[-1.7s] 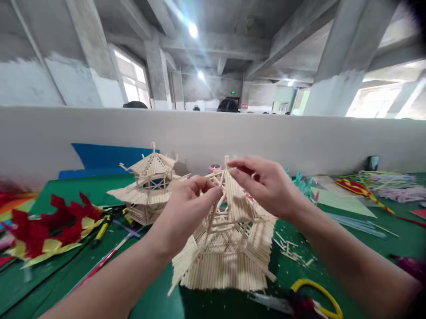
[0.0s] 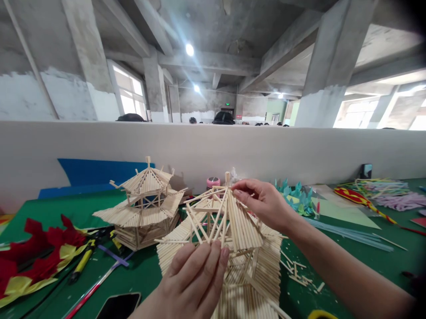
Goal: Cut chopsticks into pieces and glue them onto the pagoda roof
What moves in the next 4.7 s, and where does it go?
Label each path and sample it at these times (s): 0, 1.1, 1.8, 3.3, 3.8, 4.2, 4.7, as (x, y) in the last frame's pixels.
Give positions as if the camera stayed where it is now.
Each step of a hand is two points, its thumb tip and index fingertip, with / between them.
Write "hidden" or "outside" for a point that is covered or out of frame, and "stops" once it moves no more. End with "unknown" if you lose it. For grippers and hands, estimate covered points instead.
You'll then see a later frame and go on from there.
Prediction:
left hand: (213, 284)/(227, 260) (221, 285)/(233, 258) (223, 278)/(236, 261) (225, 276)/(238, 261) (223, 274)/(238, 261) (220, 271)/(236, 261) (219, 269)/(237, 259)
right hand: (235, 192)/(229, 192) (239, 199)/(223, 194) (241, 205)/(224, 199) (241, 210)/(225, 203) (241, 207)/(226, 199) stops

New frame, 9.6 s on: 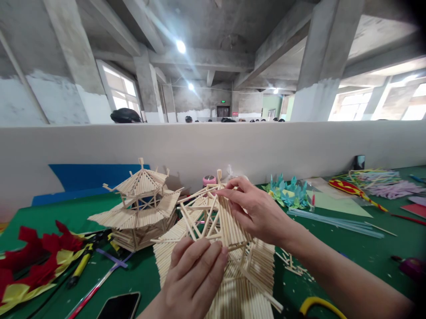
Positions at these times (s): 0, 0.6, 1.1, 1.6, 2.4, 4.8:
wooden chopstick: (221, 220) (221, 220) (222, 223) (221, 223) (222, 224) outside
left hand: (216, 264)/(227, 254) (215, 265)/(228, 255) (216, 272)/(229, 259) (225, 257)/(224, 252) (231, 246)/(238, 255) outside
right hand: (232, 206)/(215, 195) (232, 205)/(214, 200) (231, 205)/(215, 199) (230, 206)/(215, 199) (231, 206)/(215, 200) (352, 288)/(348, 279)

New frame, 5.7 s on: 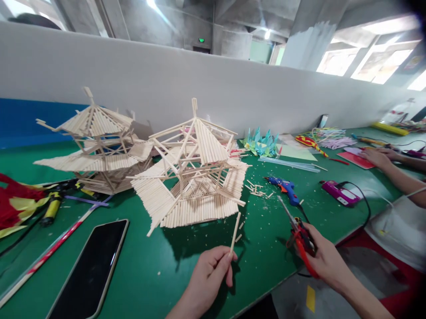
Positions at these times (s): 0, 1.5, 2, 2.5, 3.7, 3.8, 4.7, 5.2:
wooden chopstick: (235, 236) (236, 257) (237, 258) (235, 254) hidden hidden (225, 243) (222, 248)
red and yellow scissors: (299, 234) (238, 307) (242, 299) (240, 293) (245, 276) hidden (256, 266) (242, 261)
left hand: (234, 252)/(239, 265) (214, 280)/(220, 303) (214, 281)/(222, 306) (217, 273)/(223, 295) (212, 276)/(217, 259) (202, 268)/(204, 265) (223, 249)/(225, 265) (220, 255)/(223, 256)
right hand: (298, 244)/(295, 228) (258, 307)/(246, 258) (260, 314)/(248, 260) (245, 289)/(240, 272) (259, 268)/(253, 247) (258, 263)/(253, 239) (260, 285)/(255, 242) (256, 287)/(254, 246)

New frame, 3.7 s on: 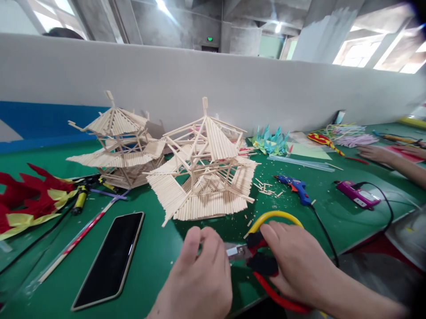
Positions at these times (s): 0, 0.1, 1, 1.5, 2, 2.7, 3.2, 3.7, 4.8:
wooden chopstick: hidden hidden (234, 236) (231, 241) (232, 244) (229, 241) (236, 252) (230, 251) (230, 252)
red and yellow scissors: (256, 255) (258, 248) (263, 257) (263, 256) (262, 262) (259, 268) (260, 274) (259, 274) (256, 271)
left hand: (223, 264)/(226, 250) (212, 257)/(214, 255) (232, 241)/(234, 256) (229, 247)/(232, 248) (222, 256)/(231, 251) (219, 253)/(230, 241) (225, 262)/(234, 256) (226, 251)/(239, 267) (231, 250)/(234, 276)
right hand: (268, 263)/(262, 242) (266, 258)/(262, 235) (269, 279)/(264, 238) (265, 281)/(262, 242) (260, 289)/(259, 241) (255, 280)/(250, 258) (256, 283)/(249, 256) (246, 288)/(246, 263) (256, 296)/(250, 265)

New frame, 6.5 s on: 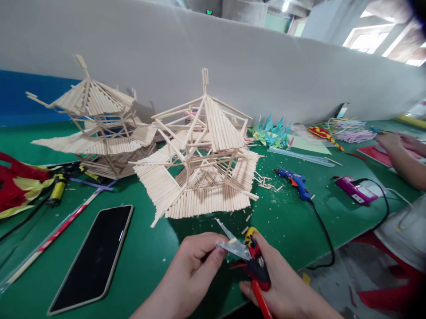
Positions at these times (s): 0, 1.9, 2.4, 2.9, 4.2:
red and yellow scissors: (252, 259) (234, 247) stops
right hand: (249, 282)/(246, 257) (243, 240)/(237, 229) (243, 239)/(239, 229) (246, 243)/(244, 229) (239, 273)/(238, 225)

